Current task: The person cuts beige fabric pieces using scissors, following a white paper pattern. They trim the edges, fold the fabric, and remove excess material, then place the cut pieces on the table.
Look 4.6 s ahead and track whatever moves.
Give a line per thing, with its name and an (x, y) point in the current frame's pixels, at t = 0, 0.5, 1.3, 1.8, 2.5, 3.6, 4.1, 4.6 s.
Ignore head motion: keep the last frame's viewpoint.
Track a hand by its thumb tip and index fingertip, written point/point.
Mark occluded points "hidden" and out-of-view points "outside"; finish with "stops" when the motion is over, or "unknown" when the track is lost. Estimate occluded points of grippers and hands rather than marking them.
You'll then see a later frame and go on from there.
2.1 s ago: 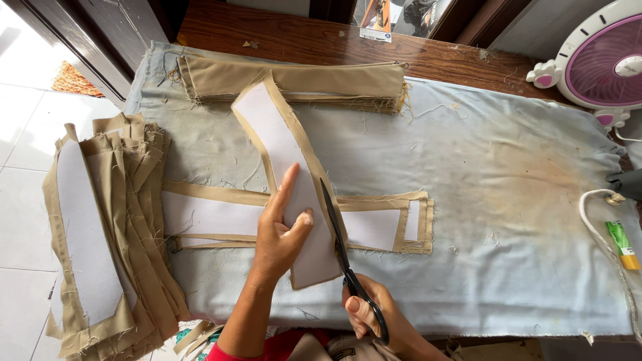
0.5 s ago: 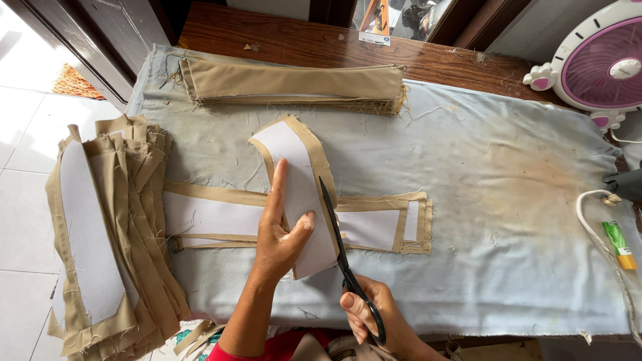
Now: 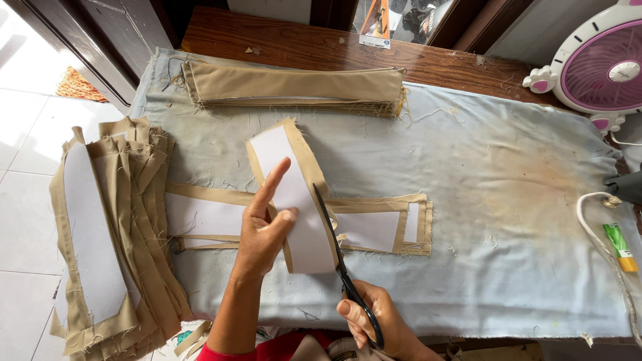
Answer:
black tailor scissors: (342, 270) (347, 270) (349, 272) (351, 274) (339, 240) (335, 242) (334, 237) (337, 248)
beige collar piece with white pattern: (299, 201) (306, 214) (310, 220) (317, 243) (320, 259) (318, 266) stops
left hand: (292, 213)/(287, 164) (301, 232)/(287, 166) (305, 234)/(288, 170) (311, 223)/(287, 173) (305, 238)/(284, 172) stops
right hand: (338, 304)/(347, 311) (339, 300)/(352, 310) (345, 300)/(344, 309) (337, 298)/(346, 313) (340, 302)/(345, 311) (344, 310)/(331, 304) (339, 308)/(344, 317) (335, 310)/(341, 317)

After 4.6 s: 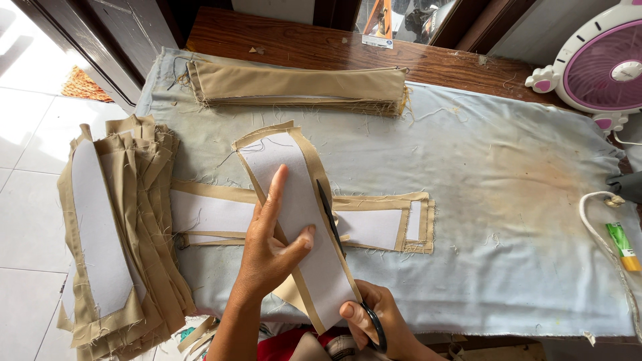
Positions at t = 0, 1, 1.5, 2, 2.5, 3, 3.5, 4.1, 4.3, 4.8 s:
black tailor scissors: (340, 246) (345, 264) (343, 259) (338, 257) (344, 256) (345, 254) (351, 250) (353, 250) (354, 250) (409, 147)
beige collar piece with white pattern: (321, 261) (320, 271) (323, 275) (318, 275) (323, 285) (324, 287) (327, 292) (326, 294) (326, 295) (335, 265)
left hand: (306, 232)/(285, 169) (316, 239)/(293, 190) (310, 235)/(289, 174) (305, 235)/(281, 176) (312, 245)/(294, 183) (313, 250)/(300, 188) (320, 256)/(310, 196) (319, 259)/(312, 198) (320, 258)/(313, 197) (342, 291)/(328, 211)
right hand: (338, 307)/(343, 314) (340, 299)/(346, 309) (345, 289)/(317, 274) (332, 286)/(337, 296) (348, 289)/(318, 273) (343, 285)/(355, 295) (353, 283)/(345, 293) (345, 282)/(352, 298) (343, 280)/(353, 299) (380, 187)/(380, 198)

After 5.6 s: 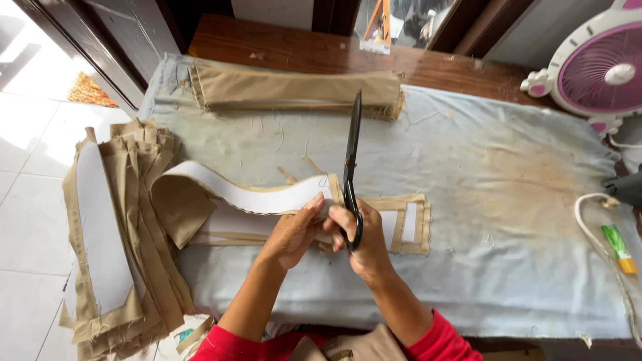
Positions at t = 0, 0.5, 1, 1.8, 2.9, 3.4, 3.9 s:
black tailor scissors: (350, 172) (348, 240) stops
beige collar piece with white pattern: (229, 191) (210, 163) (210, 177) (213, 179) (215, 185) stops
left hand: (316, 193)/(333, 204) (297, 155)/(300, 151) (299, 161)/(309, 153) (296, 164)/(304, 155) (303, 177)/(312, 170) (305, 181)/(316, 174) (312, 186)/(320, 184)
right hand: (328, 207)/(334, 215) (346, 277)/(346, 279) (338, 275)/(345, 282) (337, 275)/(345, 282) (337, 281)/(349, 286) stops

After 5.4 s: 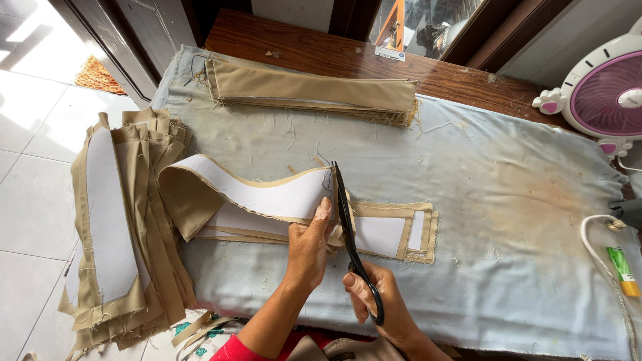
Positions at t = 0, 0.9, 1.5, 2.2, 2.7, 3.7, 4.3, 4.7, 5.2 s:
black tailor scissors: (352, 249) (348, 258) (352, 255) (352, 254) (369, 150) (313, 81) (349, 250) (339, 254) (341, 251)
beige collar piece with white pattern: (231, 188) (206, 162) (207, 159) (208, 160) (227, 168) (254, 135) (254, 131) (254, 136) (254, 137)
left hand: (327, 202)/(335, 202) (283, 157)/(309, 154) (286, 158)/(311, 153) (286, 154)/(309, 150) (301, 174)/(320, 182) (251, 183)/(248, 186) (262, 164)/(266, 161) stops
right hand: (343, 276)/(350, 293) (350, 294)/(359, 302) (350, 291)/(363, 296) (349, 290)/(363, 299) (347, 192)/(355, 199) (320, 119)/(316, 136) (351, 281)/(357, 288) (342, 284)/(354, 293) (342, 283)/(354, 291)

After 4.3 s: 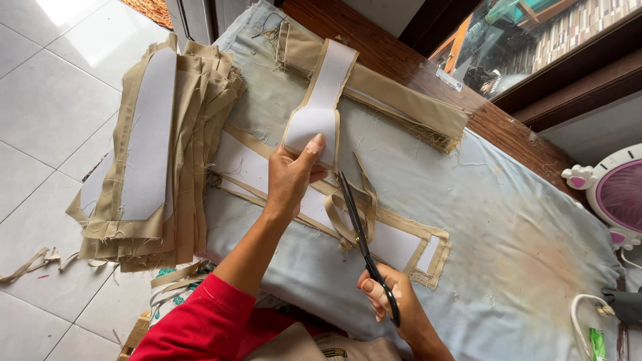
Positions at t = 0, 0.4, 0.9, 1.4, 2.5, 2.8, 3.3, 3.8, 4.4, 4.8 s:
black tailor scissors: (365, 251) (357, 251) (357, 249) (359, 249) (491, 250) stops
beige collar piece with white pattern: (321, 105) (319, 111) (319, 111) (321, 112) (338, 136) (344, 137) (353, 136) (353, 201) (326, 221) (329, 221)
left hand: (319, 140)/(318, 138) (319, 139)/(317, 135) (320, 139)/(318, 136) (323, 138)/(324, 137) (339, 197)/(340, 196) (348, 204)/(348, 204) (350, 161)/(356, 160) (339, 120)/(326, 107) (334, 114)/(324, 114) (283, 106)/(315, 120)
right hand: (360, 281)/(361, 290) (352, 281)/(359, 293) (351, 280)/(359, 292) (352, 279)/(363, 292) (481, 260)/(501, 256) (383, 186)/(385, 171) (378, 177)/(375, 163) (380, 254)/(375, 228) (351, 164)/(352, 165) (327, 161)/(330, 164)

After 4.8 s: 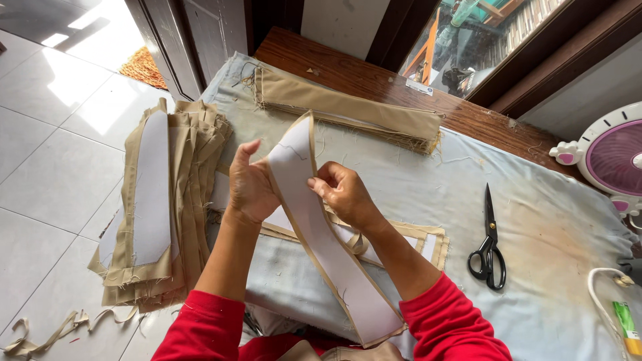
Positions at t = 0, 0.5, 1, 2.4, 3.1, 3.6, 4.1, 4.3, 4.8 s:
beige collar piece with white pattern: (321, 236) (304, 235) (309, 227) (316, 240) (315, 238) (334, 243) (355, 214) (357, 218) (361, 221)
beige fabric trimmings: (352, 238) (341, 214) (602, 352) hidden hidden hidden hidden hidden hidden
left hand: (261, 141)/(292, 148) (268, 143)/(273, 142) (273, 136)/(274, 133) (314, 151)/(312, 146) (305, 148)/(306, 151) (313, 176)/(311, 174) (280, 169)/(273, 168) (292, 174)/(285, 168) (302, 188)/(301, 185)
right hand: (311, 181)/(315, 183) (356, 211)/(355, 207) (620, 348)/outside (398, 196)/(392, 195) (319, 153)/(306, 143) (314, 161)/(312, 169) (296, 182)/(297, 193) (300, 187)/(305, 166) (311, 171)/(307, 163)

